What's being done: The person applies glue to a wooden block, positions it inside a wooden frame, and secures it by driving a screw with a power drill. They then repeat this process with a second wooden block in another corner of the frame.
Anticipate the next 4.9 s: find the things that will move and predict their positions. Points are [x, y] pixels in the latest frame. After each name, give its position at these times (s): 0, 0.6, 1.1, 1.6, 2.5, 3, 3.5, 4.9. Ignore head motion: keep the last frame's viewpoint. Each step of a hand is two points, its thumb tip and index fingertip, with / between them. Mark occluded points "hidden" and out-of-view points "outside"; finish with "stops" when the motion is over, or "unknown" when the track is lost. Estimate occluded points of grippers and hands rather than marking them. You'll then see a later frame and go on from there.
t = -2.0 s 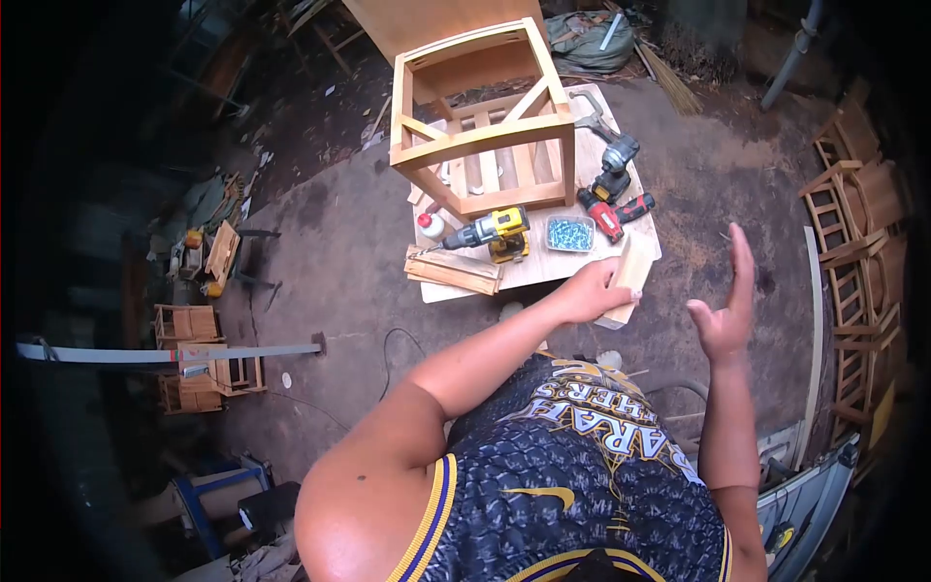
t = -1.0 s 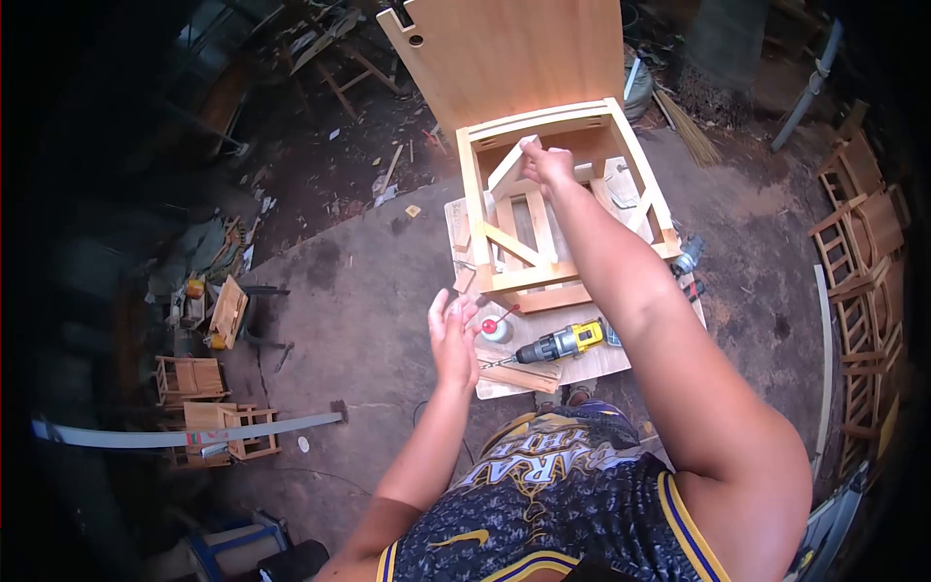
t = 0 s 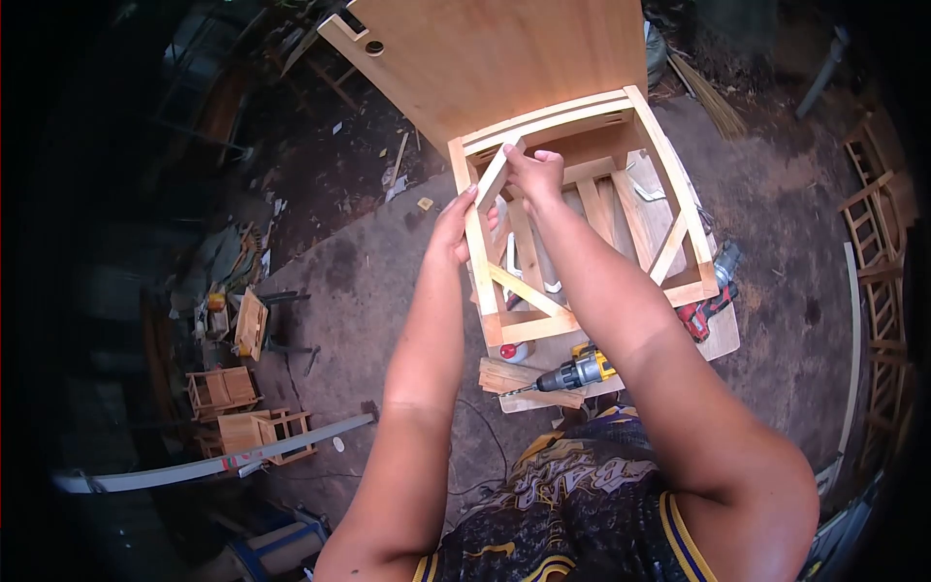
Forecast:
left hand: [472, 188]/[483, 192] [448, 210]/[455, 204] [480, 188]/[481, 192] [476, 189]/[479, 192] [477, 186]/[480, 187] [472, 193]/[478, 193] stops
right hand: [506, 148]/[534, 153] [505, 146]/[534, 151] [505, 146]/[535, 152] [505, 146]/[535, 153] [507, 147]/[538, 152] [506, 147]/[536, 152] [484, 168]/[513, 167] [484, 166]/[512, 166]

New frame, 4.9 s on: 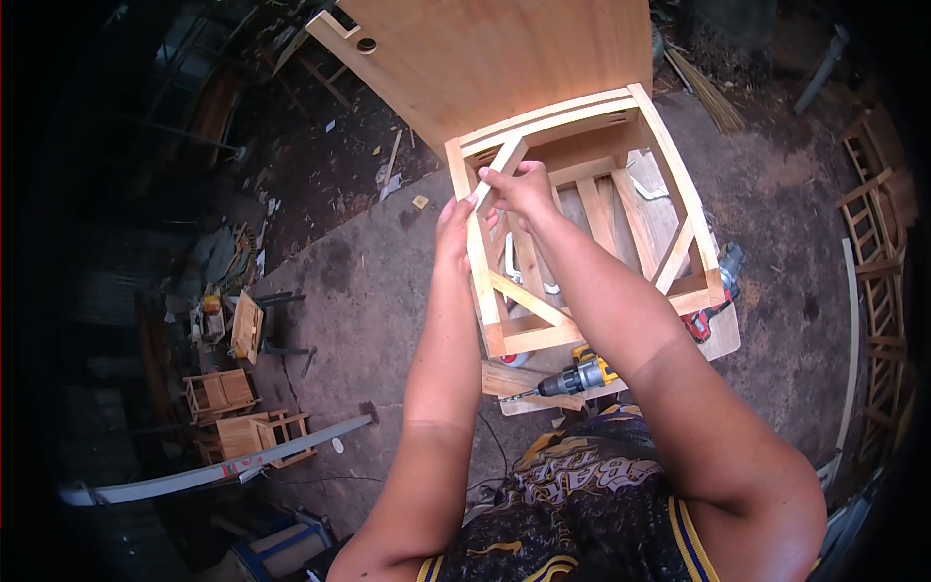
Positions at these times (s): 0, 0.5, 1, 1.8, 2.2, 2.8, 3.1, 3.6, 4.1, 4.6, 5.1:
left hand: [471, 196]/[476, 192] [470, 196]/[477, 194] [470, 199]/[476, 193] [473, 204]/[468, 192] [472, 205]/[462, 192] [471, 206]/[467, 191] [471, 206]/[470, 193] [474, 199]/[464, 188] [494, 196]/[476, 181] stops
right hand: [484, 169]/[512, 167] [482, 169]/[511, 164] [482, 171]/[512, 164] [482, 172]/[510, 165] [482, 172]/[507, 167] [482, 173]/[511, 167] [482, 172]/[512, 167] [482, 171]/[509, 166] [487, 165]/[501, 169] [507, 139]/[507, 154] [506, 138]/[507, 155]

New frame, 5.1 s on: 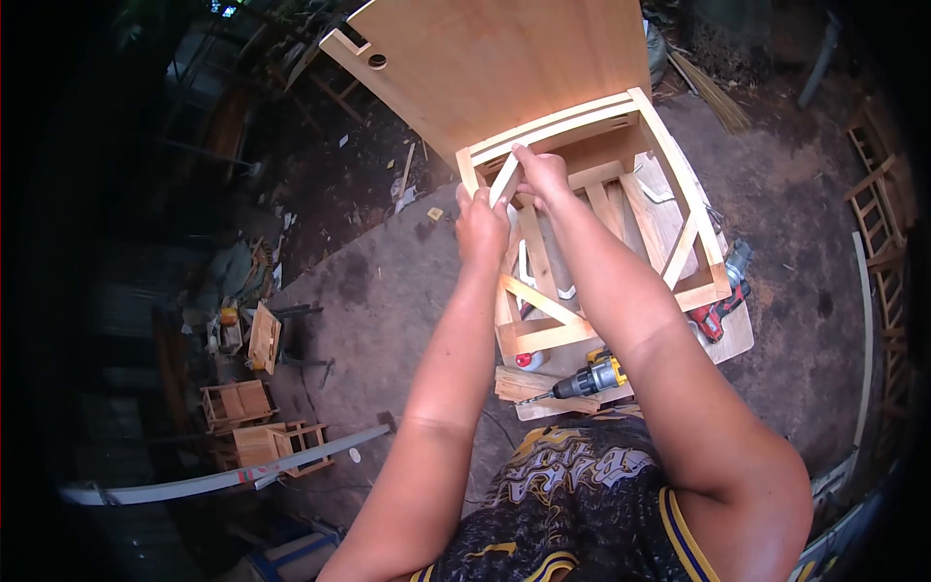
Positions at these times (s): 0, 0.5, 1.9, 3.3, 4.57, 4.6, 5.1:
left hand: [504, 200]/[486, 189] [503, 201]/[485, 190] [498, 208]/[461, 186] [482, 210]/[491, 202] [506, 203]/[457, 183] stops
right hand: [514, 146]/[515, 162] [514, 146]/[517, 162] [491, 183]/[498, 190] [492, 182]/[497, 189] [494, 175]/[499, 183] [495, 171]/[500, 180] [497, 165]/[502, 172]

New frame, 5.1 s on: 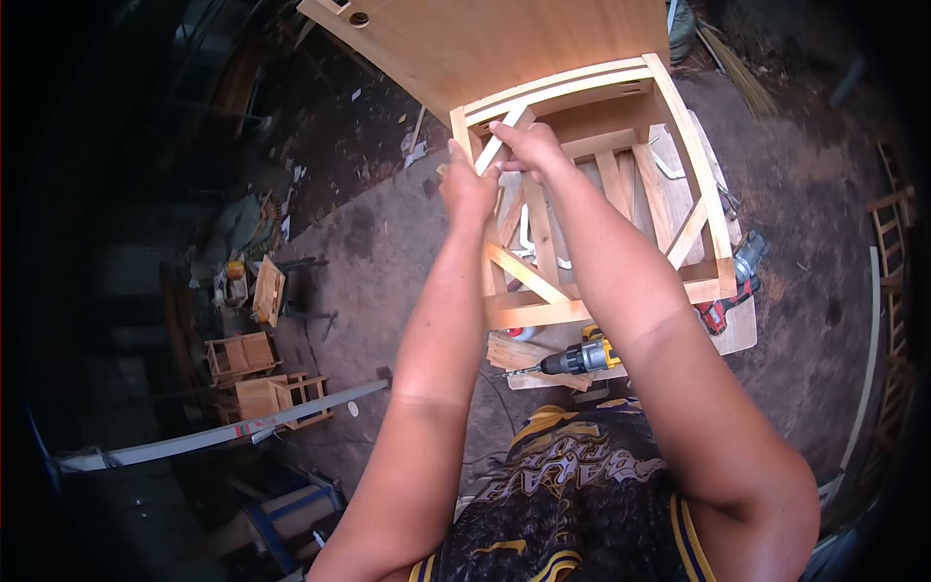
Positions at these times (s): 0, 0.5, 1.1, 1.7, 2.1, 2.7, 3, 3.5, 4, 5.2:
right hand: [491, 126]/[498, 133] [512, 101]/[512, 123] [513, 102]/[516, 128] [512, 104]/[518, 131] [513, 105]/[516, 133] [510, 105]/[510, 127] [513, 107]/[509, 128] [511, 109]/[516, 126] [515, 106]/[523, 121] [513, 106]/[517, 118]

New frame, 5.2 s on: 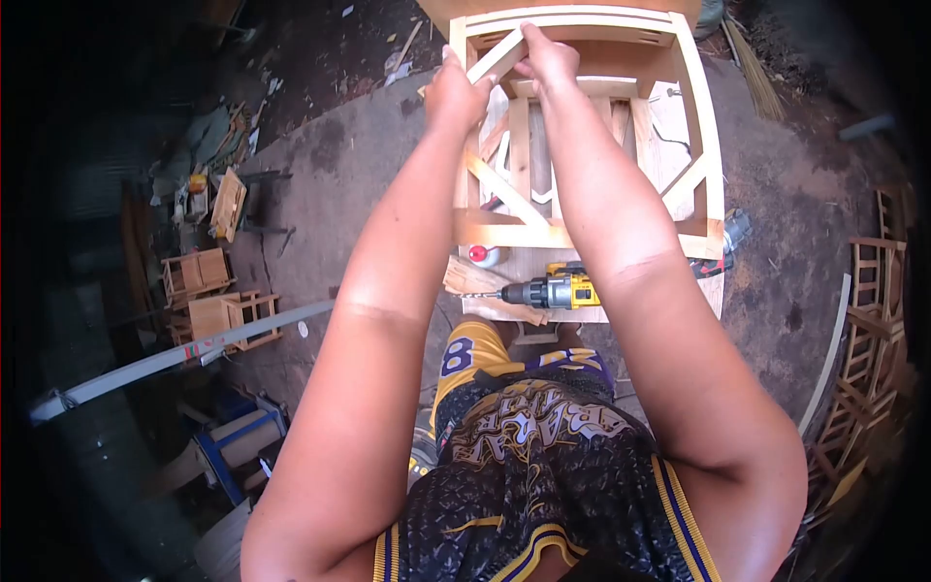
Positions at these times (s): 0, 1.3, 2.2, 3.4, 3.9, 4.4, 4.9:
short wooden block: [498, 58] [497, 57] [498, 55] [501, 58] [499, 43] stops
left hand: [493, 78]/[443, 46] [495, 79]/[445, 47] [493, 80]/[445, 48] [495, 79]/[452, 50] [493, 67]/[461, 54] [507, 70]/[476, 53] unknown
right hand: [522, 24]/[523, 38] [527, 22]/[525, 44] [525, 22]/[525, 44] [524, 24]/[525, 49] [698, 407]/[694, 407] outside unknown

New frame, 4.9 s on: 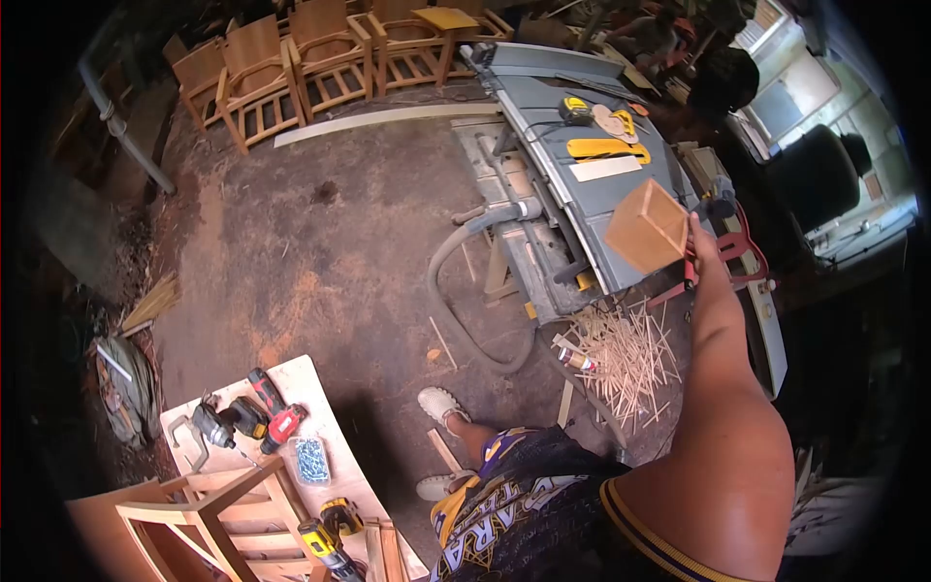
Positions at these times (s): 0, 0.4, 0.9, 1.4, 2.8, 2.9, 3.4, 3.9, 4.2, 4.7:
small wooden box of screws: [642, 213] [638, 205] [497, 222] [270, 510] [205, 452] [200, 455] [200, 455] [200, 455] hidden hidden
black screw: hidden hidden hidden hidden hidden hidden hidden hidden [150, 546] outside

